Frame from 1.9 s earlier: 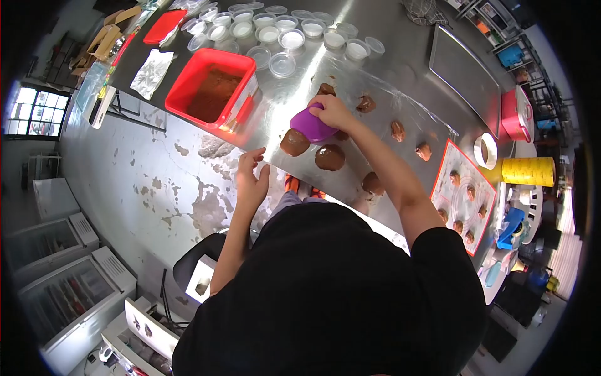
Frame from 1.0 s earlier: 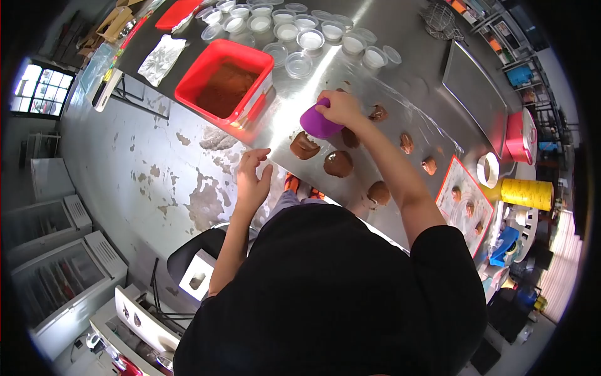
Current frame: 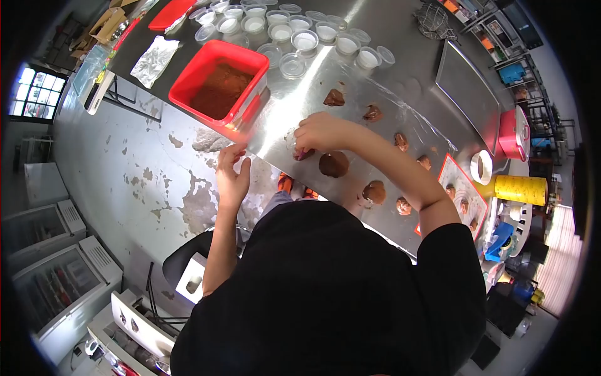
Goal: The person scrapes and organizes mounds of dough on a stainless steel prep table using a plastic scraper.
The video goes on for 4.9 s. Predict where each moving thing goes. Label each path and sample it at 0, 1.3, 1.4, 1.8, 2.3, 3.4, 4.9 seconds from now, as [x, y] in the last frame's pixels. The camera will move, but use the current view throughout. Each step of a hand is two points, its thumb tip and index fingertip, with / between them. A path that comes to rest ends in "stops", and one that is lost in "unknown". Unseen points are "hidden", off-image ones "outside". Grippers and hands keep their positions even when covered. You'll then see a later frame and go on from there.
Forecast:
purple plastic scraper: [301, 150] [325, 131] [348, 114] [371, 119] [338, 119] [375, 120] [360, 130]
left hand: [247, 160]/[245, 147] [271, 174]/[271, 160] [273, 175]/[274, 161] [282, 181]/[284, 167] [276, 176]/[278, 163] [287, 167]/[290, 154] [294, 153]/[299, 141]
right hand: [309, 153]/[309, 151] [335, 116]/[339, 113] [356, 105]/[360, 101] [373, 106]/[377, 102] [333, 109]/[330, 104] [377, 111]/[380, 105] [366, 120]/[369, 117]

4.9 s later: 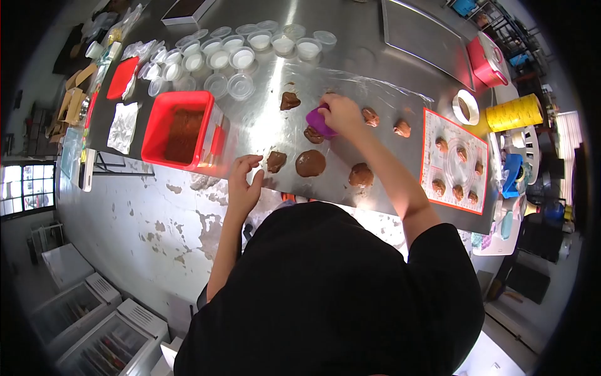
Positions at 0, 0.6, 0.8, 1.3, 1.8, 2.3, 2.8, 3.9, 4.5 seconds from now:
purple plastic scraper: [319, 122] [345, 118] [349, 148] [327, 150] [305, 157] [308, 164] [339, 152] [343, 175] [333, 180]
left hand: [260, 171]/[260, 158] [265, 173]/[264, 160] [271, 176]/[270, 163] [274, 187]/[273, 174] [271, 192]/[269, 179] [276, 200]/[274, 187] [275, 199]/[273, 185] [215, 182]/[221, 172] [219, 188]/[225, 177]
right hand: [321, 111]/[323, 106] [347, 106]/[351, 102] [352, 134]/[355, 129] [328, 136]/[332, 132] [308, 153]/[305, 150] [311, 159]/[312, 155] [339, 140]/[341, 134] [353, 167]/[363, 167] [345, 174]/[355, 175]

